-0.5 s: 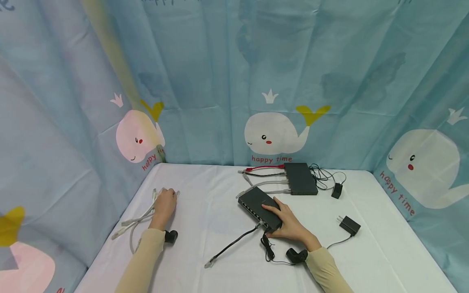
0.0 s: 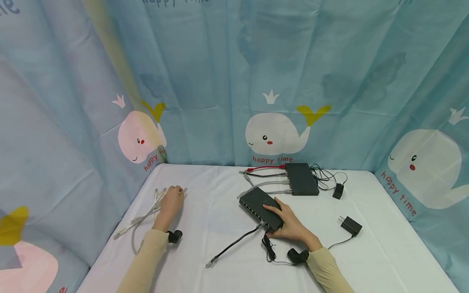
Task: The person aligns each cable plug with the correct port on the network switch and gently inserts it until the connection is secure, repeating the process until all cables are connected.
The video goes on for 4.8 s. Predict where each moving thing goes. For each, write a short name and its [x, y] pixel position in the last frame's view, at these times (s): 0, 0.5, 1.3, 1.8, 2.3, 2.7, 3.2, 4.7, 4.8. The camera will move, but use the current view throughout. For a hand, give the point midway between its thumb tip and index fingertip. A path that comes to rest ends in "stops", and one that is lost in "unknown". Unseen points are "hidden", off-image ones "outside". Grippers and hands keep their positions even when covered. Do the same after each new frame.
short gray ethernet cable: [156, 211] hidden hidden hidden hidden hidden hidden [234, 237] [234, 237]
left hand: [176, 193] [186, 195] [210, 205] [226, 211] [239, 220] [246, 222] [251, 223] stops

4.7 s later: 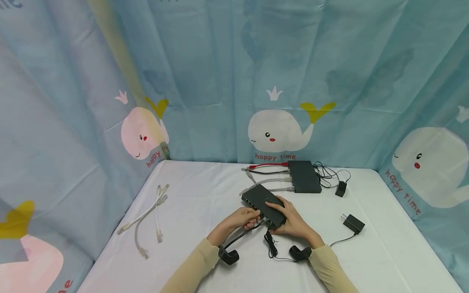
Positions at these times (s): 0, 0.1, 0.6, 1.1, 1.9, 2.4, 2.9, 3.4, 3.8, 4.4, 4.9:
left hand: [256, 219] [255, 219] [251, 218] [237, 212] [200, 203] [172, 200] [155, 198] [152, 201] [151, 200] [153, 200] [158, 196]

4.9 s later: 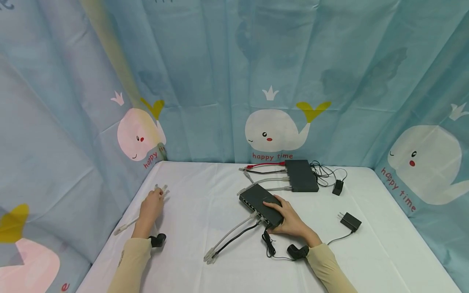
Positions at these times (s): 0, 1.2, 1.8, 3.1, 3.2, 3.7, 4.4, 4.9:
curved gray ethernet cable: hidden [167, 236] [185, 235] [214, 234] [215, 234] [219, 233] stops
left hand: [156, 197] [184, 202] [206, 208] [235, 215] [237, 215] [241, 215] [245, 213] [245, 211]

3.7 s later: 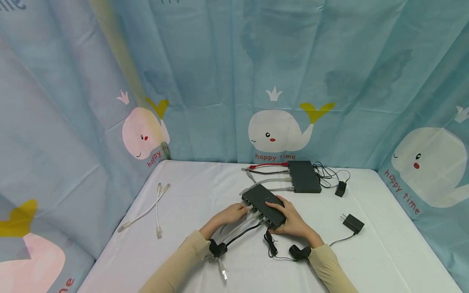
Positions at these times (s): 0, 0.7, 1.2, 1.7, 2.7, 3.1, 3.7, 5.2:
left hand: [243, 214] [247, 213] [247, 211] [248, 211] [245, 214] [236, 213] [213, 201] [164, 186]

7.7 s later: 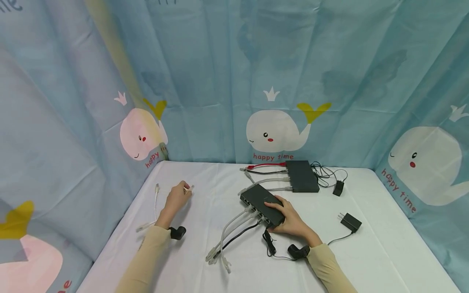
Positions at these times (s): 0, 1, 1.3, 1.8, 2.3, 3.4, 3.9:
white ethernet cable: [155, 222] [196, 226] [205, 226] [217, 225] [222, 226] [225, 222] [226, 222]
left hand: [183, 191] [215, 202] [223, 204] [231, 207] [239, 209] [242, 208] [243, 207]

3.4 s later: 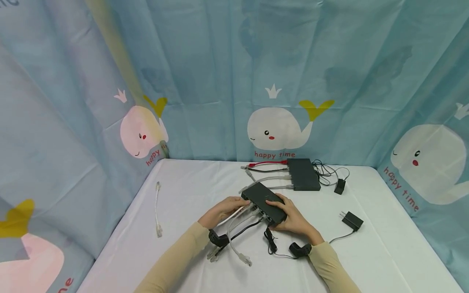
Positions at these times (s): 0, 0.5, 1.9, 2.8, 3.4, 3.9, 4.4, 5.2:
left hand: [243, 206] [244, 205] [243, 206] [220, 201] [198, 200] [175, 196] [154, 188] [149, 192]

